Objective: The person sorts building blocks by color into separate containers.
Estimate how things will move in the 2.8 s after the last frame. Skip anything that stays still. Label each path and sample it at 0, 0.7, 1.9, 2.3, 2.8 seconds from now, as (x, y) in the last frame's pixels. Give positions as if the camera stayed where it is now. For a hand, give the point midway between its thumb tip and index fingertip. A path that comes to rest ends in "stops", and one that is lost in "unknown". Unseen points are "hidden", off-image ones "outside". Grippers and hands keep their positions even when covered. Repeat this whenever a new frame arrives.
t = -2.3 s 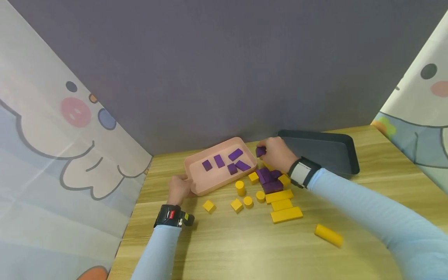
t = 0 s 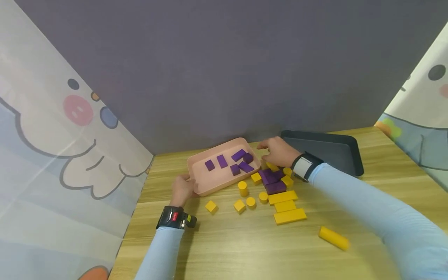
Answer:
purple rectangular block: (267, 177) (264, 176) (261, 173) (255, 161) (232, 146)
right hand: (260, 155) (260, 181) (260, 174) (256, 165) (234, 147)

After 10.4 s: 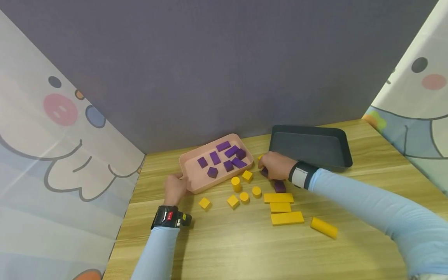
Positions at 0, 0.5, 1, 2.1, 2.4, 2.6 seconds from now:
purple cube: (265, 171) (264, 170) (251, 159) (220, 152) stops
right hand: (264, 177) (267, 176) (252, 165) (217, 155) stops

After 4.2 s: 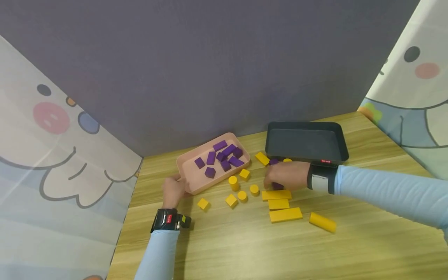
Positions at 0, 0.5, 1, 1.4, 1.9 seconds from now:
purple cube: (277, 185) (277, 186) (275, 185) (270, 179) (247, 161)
right hand: (277, 195) (279, 195) (277, 194) (272, 187) (246, 168)

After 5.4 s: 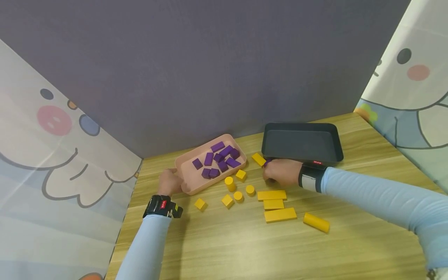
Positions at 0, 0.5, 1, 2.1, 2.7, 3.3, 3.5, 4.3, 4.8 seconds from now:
purple cube: (270, 179) (261, 172) (229, 160) (210, 166) stops
right hand: (274, 184) (262, 178) (226, 166) (209, 169) (208, 170) (246, 154) (260, 167) (261, 182) (262, 180)

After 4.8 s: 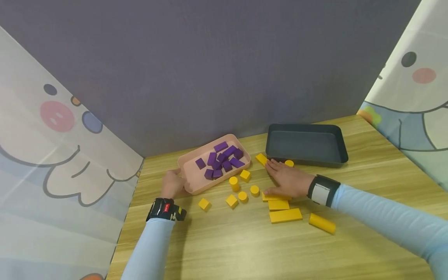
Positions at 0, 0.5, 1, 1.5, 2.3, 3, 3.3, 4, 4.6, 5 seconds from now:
purple cube: hidden hidden (269, 175) (260, 164) (211, 162) hidden hidden hidden (201, 177) (201, 177)
right hand: (266, 181) (268, 178) (272, 181) (259, 172) (208, 167) (193, 178) (190, 182) (191, 180) (193, 175) (213, 163)

